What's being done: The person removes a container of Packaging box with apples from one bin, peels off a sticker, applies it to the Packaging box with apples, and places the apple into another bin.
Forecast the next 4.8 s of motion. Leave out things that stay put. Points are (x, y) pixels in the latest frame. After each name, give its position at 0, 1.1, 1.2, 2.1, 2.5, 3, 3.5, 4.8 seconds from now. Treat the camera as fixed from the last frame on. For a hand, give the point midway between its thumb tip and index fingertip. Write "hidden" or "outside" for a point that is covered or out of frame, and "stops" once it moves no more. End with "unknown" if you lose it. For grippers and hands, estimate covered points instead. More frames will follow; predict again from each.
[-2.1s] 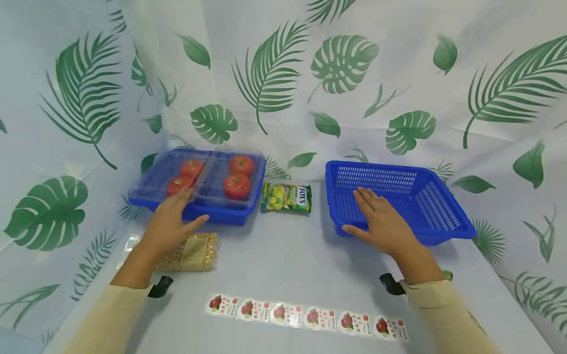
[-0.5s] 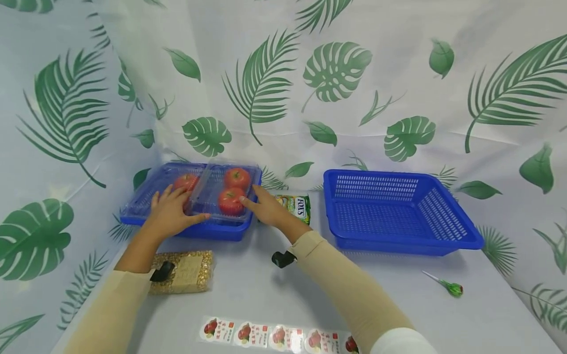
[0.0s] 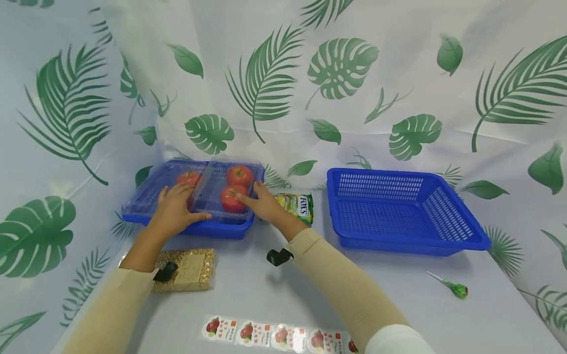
clear plastic box with two apples: (229, 189) (227, 185) (226, 181) (231, 178) (231, 182) (235, 197) (240, 216) (273, 256)
left hand: (213, 202) (211, 194) (211, 193) (207, 181) (206, 192) (200, 199) (199, 204) (240, 216)
right hand: (257, 188) (256, 179) (257, 178) (267, 175) (275, 168) (290, 164) (294, 197) (339, 265)

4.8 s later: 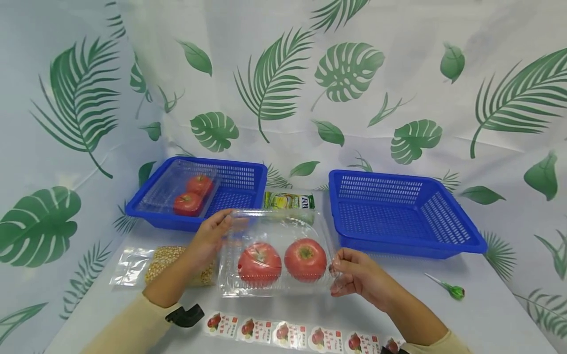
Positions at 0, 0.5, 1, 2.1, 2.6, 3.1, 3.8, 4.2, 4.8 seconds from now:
clear plastic box with two apples: (278, 253) (289, 268) (296, 274) (297, 269) stops
left hand: (245, 213) (258, 224) (268, 234) (270, 234) (267, 235) (267, 235) (254, 244) (247, 282) (227, 319)
right hand: (343, 263) (351, 285) (354, 292) (351, 287) (351, 288) (351, 287) (351, 298) (355, 325) outside

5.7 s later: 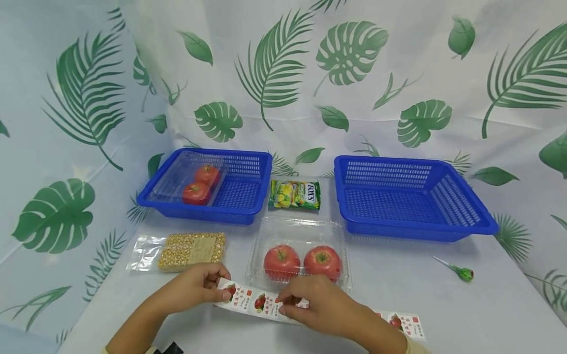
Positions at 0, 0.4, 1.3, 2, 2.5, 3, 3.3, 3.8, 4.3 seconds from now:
apple label sticker: (236, 295) (255, 287) (287, 279) (296, 271) stops
left hand: (241, 290) (263, 284) (301, 278) (305, 276) (306, 280) (305, 280) (303, 279) (300, 281) (297, 281)
right hand: (289, 308) (287, 298) (300, 283) (310, 277) (304, 276) (303, 270) (307, 276) (306, 277) (310, 281)

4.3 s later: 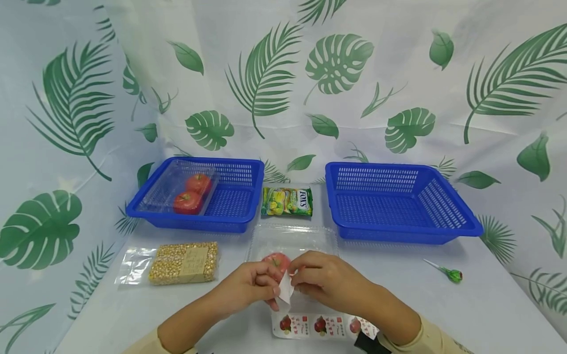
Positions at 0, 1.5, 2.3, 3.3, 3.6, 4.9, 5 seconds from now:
apple label sticker: (289, 279) (284, 292) (294, 270) (295, 257) (292, 253) stops
left hand: (291, 287) (241, 317) (224, 311) (253, 262) (277, 258) (296, 254) (296, 254)
right hand: (304, 286) (303, 284) (316, 260) (308, 242) (304, 239) stops

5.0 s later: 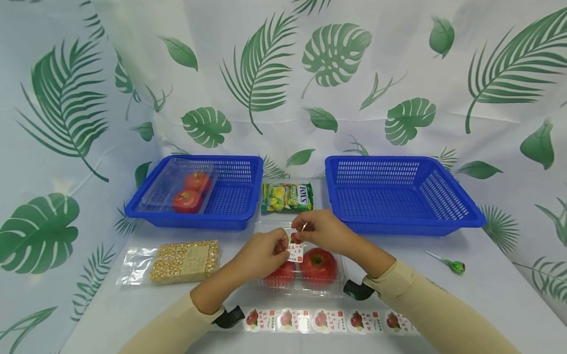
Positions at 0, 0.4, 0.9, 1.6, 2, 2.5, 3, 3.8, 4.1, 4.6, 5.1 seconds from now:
left hand: (296, 251) (296, 251) (296, 251) (296, 254) (297, 254) (300, 253) (303, 249) (294, 262) (293, 265) (281, 252) (262, 245)
right hand: (304, 233) (303, 233) (303, 233) (302, 234) (302, 235) (305, 245) (311, 269) (308, 261) (313, 268) (325, 259) (352, 247)

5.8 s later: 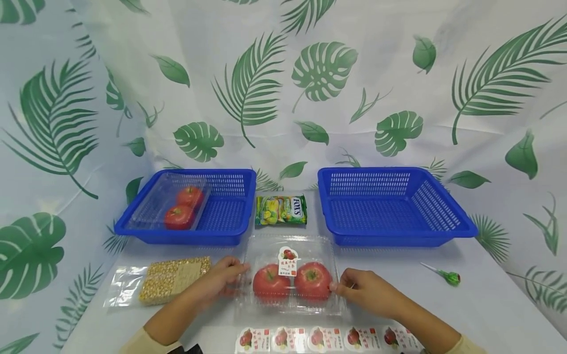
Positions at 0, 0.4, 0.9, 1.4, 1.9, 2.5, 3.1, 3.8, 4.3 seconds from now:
clear plastic box with two apples: (291, 275) (288, 275) (289, 281) (295, 290) (295, 294) (291, 289) (286, 264) (295, 233) (305, 231)
apple label sticker: (287, 262) (284, 265) (285, 270) (291, 275) (291, 282) (285, 276) (280, 243) (290, 219) (300, 217)
left hand: (255, 266) (252, 266) (253, 258) (255, 258) (263, 276) (260, 278) (260, 257) (271, 237) (280, 234)
right hand: (345, 288) (345, 293) (342, 279) (349, 263) (347, 260) (351, 248) (349, 240) (340, 228) (344, 228)

